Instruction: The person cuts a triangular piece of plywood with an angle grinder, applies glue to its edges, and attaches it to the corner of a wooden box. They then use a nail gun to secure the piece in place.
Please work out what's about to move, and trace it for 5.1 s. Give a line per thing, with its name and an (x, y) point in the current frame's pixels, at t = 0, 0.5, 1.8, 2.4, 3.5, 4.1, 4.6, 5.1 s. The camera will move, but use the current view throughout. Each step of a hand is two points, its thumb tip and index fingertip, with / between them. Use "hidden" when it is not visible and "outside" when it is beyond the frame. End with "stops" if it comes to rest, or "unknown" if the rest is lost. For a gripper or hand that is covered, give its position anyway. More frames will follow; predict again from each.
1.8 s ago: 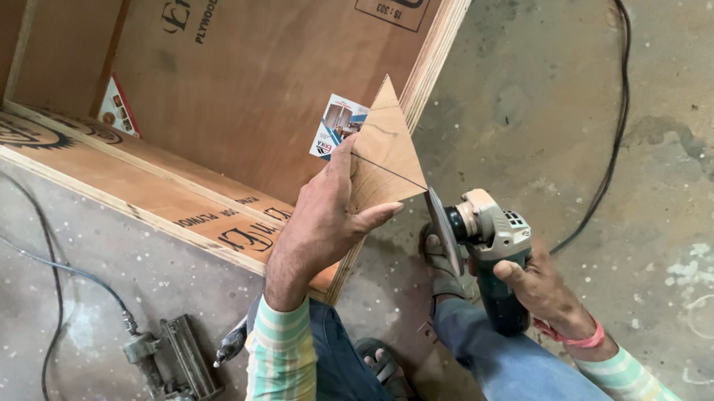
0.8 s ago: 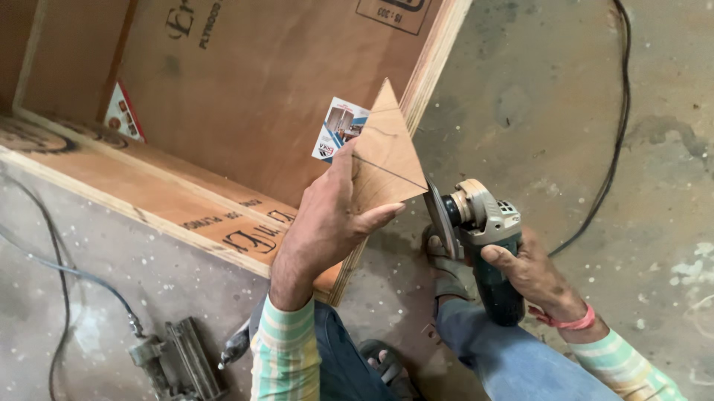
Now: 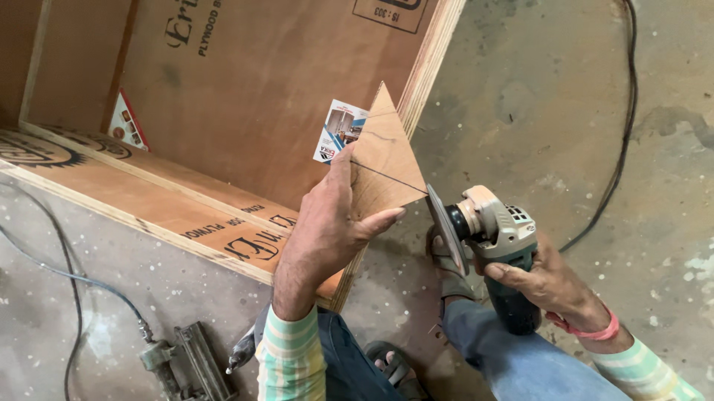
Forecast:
triangular plywood piece: (384, 160) (388, 168) (313, 215) (320, 248) (322, 246) (321, 250) (319, 250) (325, 251)
angle grinder: (501, 251) (498, 242) (495, 221) (478, 213) stops
left hand: (402, 212)/(352, 139) (401, 219)/(354, 145) (294, 216)/(300, 204) (307, 266)/(312, 238) (314, 282)/(316, 237) (317, 300)/(316, 239) (317, 296)/(319, 234) (333, 273)/(332, 221)
right hand: (489, 269)/(485, 238) (484, 258)/(479, 234) (498, 211)/(482, 213) (465, 194)/(451, 197) (469, 199)/(457, 203) stops

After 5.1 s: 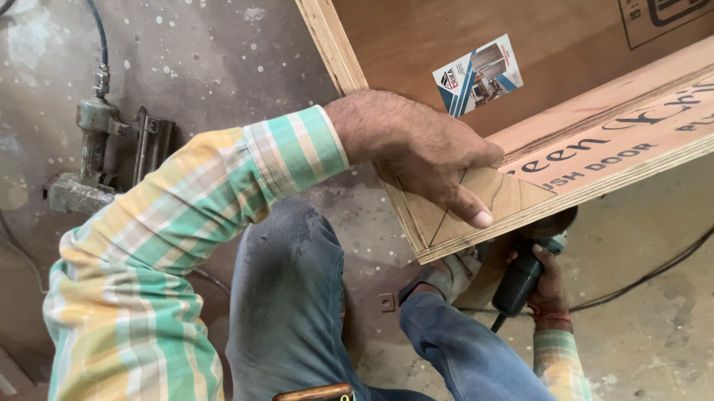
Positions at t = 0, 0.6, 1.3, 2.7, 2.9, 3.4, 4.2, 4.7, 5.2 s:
triangular plywood piece: (460, 199) (469, 197) (474, 199) (691, 194) (669, 170) (644, 180) (639, 209) (628, 209) (629, 208)
angle grinder: (531, 255) (533, 256) (535, 256) (573, 329) (569, 320) (564, 314) (670, 293) (689, 277) (658, 281)
left hand: (475, 236)/(478, 172) (450, 257)/(468, 182) (452, 252)/(473, 179) outside/(702, 170) outside/(659, 174) (644, 237)/(655, 135) (576, 222)/(688, 154) (562, 209)/(665, 145) (557, 207)/(660, 142)
right hand: (534, 235)/(513, 229) (534, 236)/(514, 232) (535, 236)/(514, 230) (590, 349)/(557, 303) (595, 344)/(558, 296) (597, 334)/(545, 297) (713, 324)/(626, 265) outside/(643, 249) (659, 292)/(622, 256)

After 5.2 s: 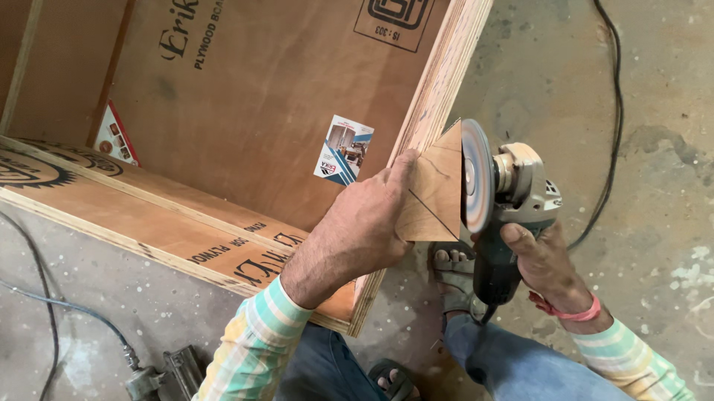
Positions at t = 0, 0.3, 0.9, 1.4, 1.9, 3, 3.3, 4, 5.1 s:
triangular plywood piece: (433, 196) (432, 196) (433, 198) (432, 196) (434, 198) (433, 199) (431, 200) (328, 258) (336, 276)
angle grinder: (512, 215) (509, 228) (508, 263) (504, 209) (507, 237) (502, 204) (539, 189) (512, 215) (498, 231)
left hand: (395, 232)/(406, 150) (398, 232)/(406, 149) (402, 236)/(413, 149) (397, 230)/(413, 149) (395, 230)/(412, 149) (409, 233)/(416, 148) (443, 257)/(418, 146) (321, 255)/(330, 247) (328, 331)/(331, 264)
right hand: (507, 229)/(487, 211) (503, 242)/(486, 220) (502, 284)/(489, 247) (502, 219)/(484, 210) (500, 249)/(483, 220) (494, 217)/(483, 206) (529, 202)/(517, 189) (518, 206)/(485, 215) (491, 231)/(468, 230)

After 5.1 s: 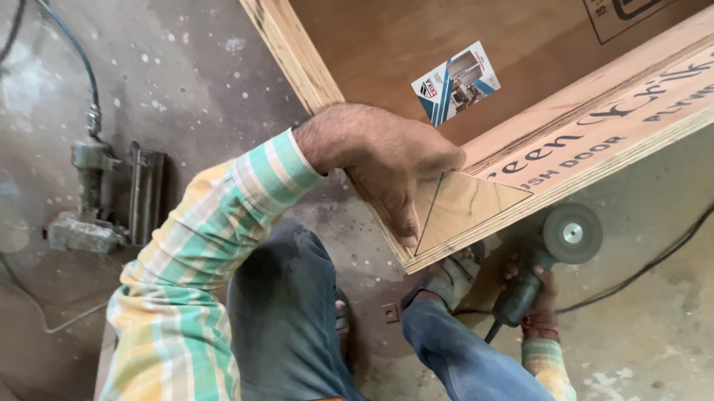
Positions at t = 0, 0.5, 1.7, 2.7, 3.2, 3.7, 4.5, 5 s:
triangular plywood piece: (441, 205) (443, 208) (445, 207) (586, 150) (601, 162) (622, 177) (607, 183) (604, 184)
angle grinder: (541, 262) (537, 261) (530, 259) (588, 317) (581, 316) (576, 302) (554, 303) (544, 304)
left hand: (403, 252)/(431, 188) (397, 248)/(433, 185) (401, 255)/(439, 186) (598, 176)/(595, 115) (634, 170)/(619, 113) (661, 187)/(653, 129) (646, 179)/(637, 121) (643, 172)/(632, 120)
right hand: (539, 258)/(508, 240) (535, 257)/(506, 242) (527, 251)/(498, 242) (569, 324)/(577, 299) (606, 339)/(561, 295) (541, 305)/(561, 276) (518, 308)/(547, 275) (507, 310)/(538, 278)

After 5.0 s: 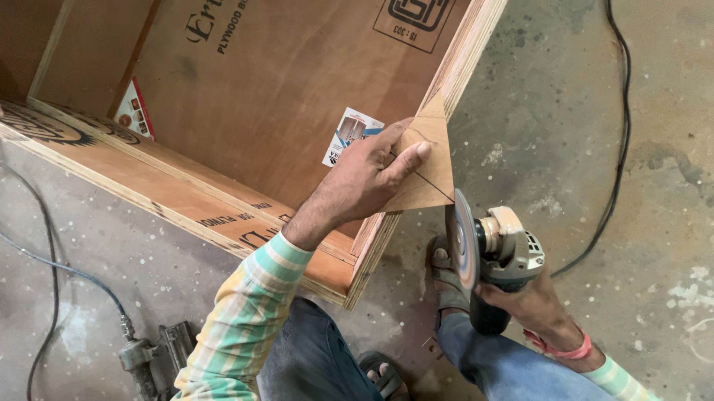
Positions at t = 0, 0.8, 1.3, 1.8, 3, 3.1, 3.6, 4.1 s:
triangular plywood piece: (425, 167) (424, 165) (423, 166) (429, 176) stops
angle grinder: (500, 266) (494, 235) (507, 274) (498, 269) (495, 265) (494, 248) (498, 200) (497, 252)
left hand: (426, 150)/(417, 117) (425, 151)/(421, 120) (426, 148)/(423, 146) (435, 158)/(429, 126) (430, 161)/(421, 128) (438, 159)/(426, 122) (439, 160)/(426, 119) (431, 166)/(425, 121)
right hand: (475, 289)/(482, 247) (470, 256)/(476, 221) (490, 294)/(489, 266) (480, 291)/(481, 260) (473, 287)/(475, 252) (472, 270)/(476, 241) (473, 221)/(479, 200) (473, 273)/(479, 237)

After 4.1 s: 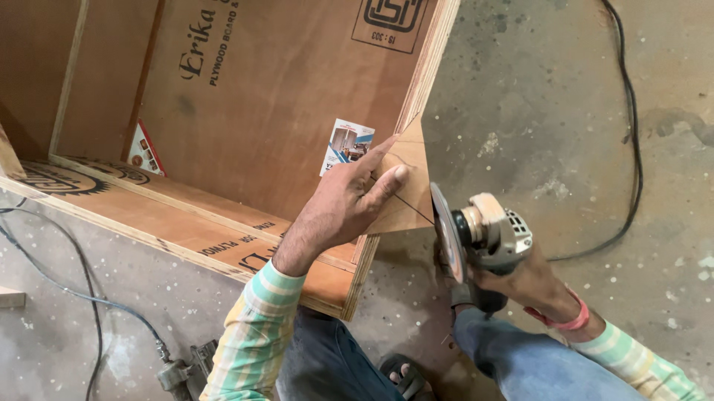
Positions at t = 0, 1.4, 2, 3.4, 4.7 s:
triangular plywood piece: (404, 189) (353, 150) (329, 148) (332, 260) (329, 263)
angle grinder: (490, 248) (511, 199) (522, 196) (508, 172) (407, 245)
left hand: (400, 177)/(393, 132) (330, 121)/(368, 145) (298, 113)/(348, 123) (331, 302)/(338, 241) (325, 313)/(333, 269)
right hand: (468, 272)/(471, 235) (508, 197)/(487, 192) (528, 185)/(491, 196) (488, 199)/(503, 185) (354, 226)/(348, 208)

